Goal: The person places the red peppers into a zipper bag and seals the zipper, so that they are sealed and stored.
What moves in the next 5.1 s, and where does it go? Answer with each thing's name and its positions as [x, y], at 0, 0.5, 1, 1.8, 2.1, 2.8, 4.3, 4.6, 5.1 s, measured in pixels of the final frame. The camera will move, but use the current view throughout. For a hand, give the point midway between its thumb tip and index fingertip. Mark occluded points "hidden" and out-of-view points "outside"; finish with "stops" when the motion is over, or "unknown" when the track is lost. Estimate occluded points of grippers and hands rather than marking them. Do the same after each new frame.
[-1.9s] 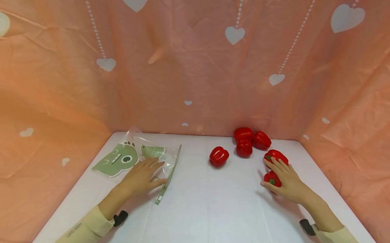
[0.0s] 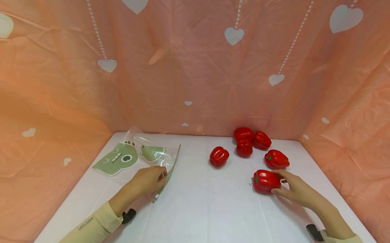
clear zipper bag with green dinosaur print: [140, 162] [140, 162] [142, 162] [148, 163] [149, 163] [149, 162] [157, 158] stops
red bell pepper: [266, 182] [251, 177] [232, 173] [209, 165] [200, 164] [193, 163] [190, 166] [186, 165] [181, 161]
left hand: [162, 179] [161, 177] [164, 177] [171, 177] [172, 178] [172, 174] [176, 164] [177, 163] [174, 161]
right hand: [269, 184] [254, 180] [235, 175] [211, 167] [202, 165] [194, 165] [194, 166] [191, 165] [186, 161]

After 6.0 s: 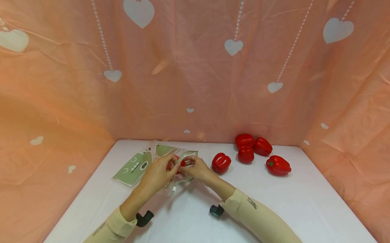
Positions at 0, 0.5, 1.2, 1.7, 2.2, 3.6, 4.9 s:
red bell pepper: [175, 165] [167, 169] stops
red bell pepper: [221, 163] [221, 163] [221, 163] [221, 163] [221, 163] [222, 163] [213, 165]
right hand: [177, 165] [181, 166] [195, 165] [212, 161] [219, 157] [223, 162] [215, 165]

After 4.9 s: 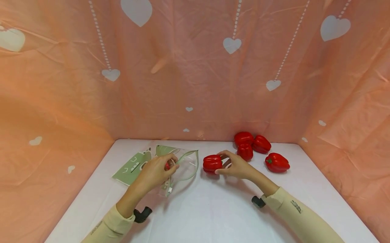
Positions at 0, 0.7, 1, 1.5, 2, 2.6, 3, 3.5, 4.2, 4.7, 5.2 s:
red bell pepper: [213, 163] [198, 164] [191, 167] [187, 167] [186, 166] [185, 165] [178, 171] stops
right hand: [214, 164] [201, 164] [195, 166] [189, 166] [187, 167] [188, 165] [189, 165] [200, 164] [220, 162] [231, 155] [238, 149]

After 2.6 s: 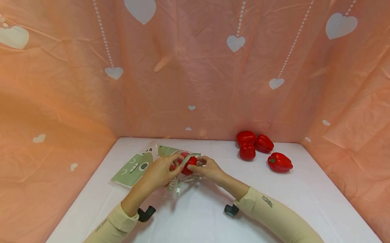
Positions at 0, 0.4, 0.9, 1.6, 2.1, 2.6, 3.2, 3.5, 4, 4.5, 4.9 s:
red bell pepper: [188, 164] [180, 170] stops
right hand: [190, 164] [191, 164] [202, 163] [223, 161] [233, 154] [240, 148] [241, 146] [242, 147] [243, 148] [246, 149] [245, 151]

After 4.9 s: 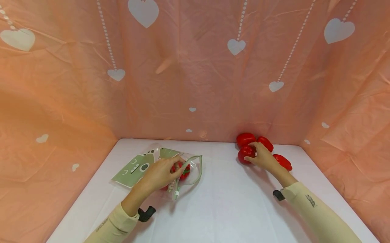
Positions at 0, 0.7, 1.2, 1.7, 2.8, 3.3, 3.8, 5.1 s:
red bell pepper: [246, 155] [236, 157] [230, 160] [223, 164] [204, 170] [196, 172] [192, 176] [190, 167]
right hand: [245, 152] [236, 155] [231, 159] [224, 164] [206, 171] [199, 174] [196, 176] [191, 170]

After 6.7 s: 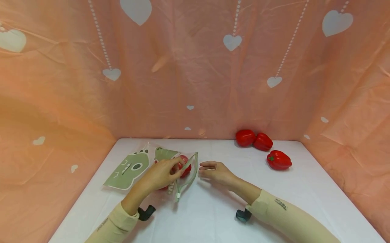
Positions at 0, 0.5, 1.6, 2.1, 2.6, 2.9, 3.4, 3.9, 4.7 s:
red bell pepper: [279, 160] [279, 160] [279, 160] [279, 160] [279, 160] [279, 160] [279, 160] [274, 159] [250, 160]
right hand: [198, 170] [213, 166] [254, 159] [271, 154] [277, 157] [277, 158] [280, 161] [277, 161] [253, 162]

